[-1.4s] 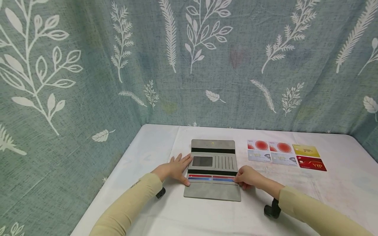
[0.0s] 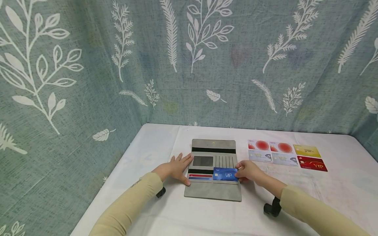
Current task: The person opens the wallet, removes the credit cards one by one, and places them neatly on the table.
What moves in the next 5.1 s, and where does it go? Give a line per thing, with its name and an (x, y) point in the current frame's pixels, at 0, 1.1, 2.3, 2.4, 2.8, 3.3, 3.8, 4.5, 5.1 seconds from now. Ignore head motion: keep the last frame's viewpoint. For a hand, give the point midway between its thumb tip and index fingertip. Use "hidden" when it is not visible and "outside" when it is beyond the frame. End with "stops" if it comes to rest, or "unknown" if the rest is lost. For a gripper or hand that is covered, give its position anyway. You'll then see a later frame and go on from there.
blue VIP card: (226, 174) (232, 169) (263, 168) stops
right hand: (227, 172) (233, 164) (262, 164) (263, 164) (264, 165) (264, 167) (264, 168) (261, 168) (261, 169)

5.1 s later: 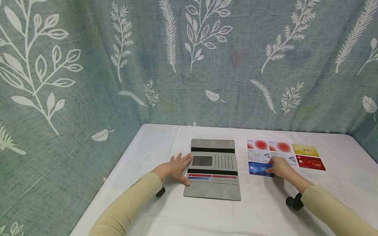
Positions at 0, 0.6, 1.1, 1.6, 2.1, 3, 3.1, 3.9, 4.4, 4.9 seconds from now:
right hand: (260, 168) (263, 161) (259, 160) (244, 165) (232, 172) (224, 177) (223, 177) (223, 176) (224, 174) (223, 170)

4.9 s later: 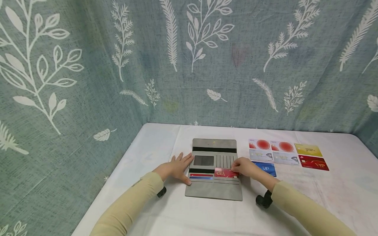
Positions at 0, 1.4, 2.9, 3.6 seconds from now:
red VIP card: (226, 172) (226, 171) (234, 165) (253, 164)
right hand: (225, 170) (226, 167) (235, 160) (254, 158)

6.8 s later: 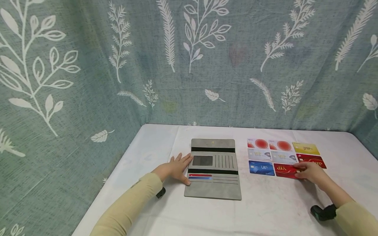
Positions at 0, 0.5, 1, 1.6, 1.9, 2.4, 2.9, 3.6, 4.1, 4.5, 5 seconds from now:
right hand: (286, 170) (286, 171) (290, 167) (275, 160) (261, 161) (234, 168) (214, 173) (204, 179) stops

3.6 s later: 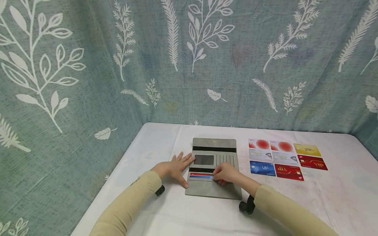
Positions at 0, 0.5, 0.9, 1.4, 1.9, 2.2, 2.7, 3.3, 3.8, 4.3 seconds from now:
right hand: (205, 178) (205, 178) (205, 178) (204, 176) (204, 176) (204, 174) (204, 172) (204, 172) (203, 169) (203, 166)

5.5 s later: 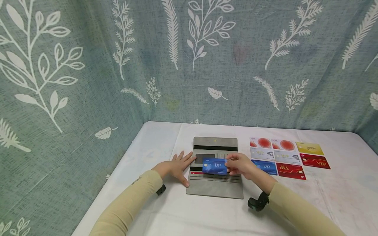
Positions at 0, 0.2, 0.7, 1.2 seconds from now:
blue VIP card: (215, 166) (220, 166) (235, 166) (254, 167)
right hand: (218, 162) (223, 162) (237, 162) (256, 162)

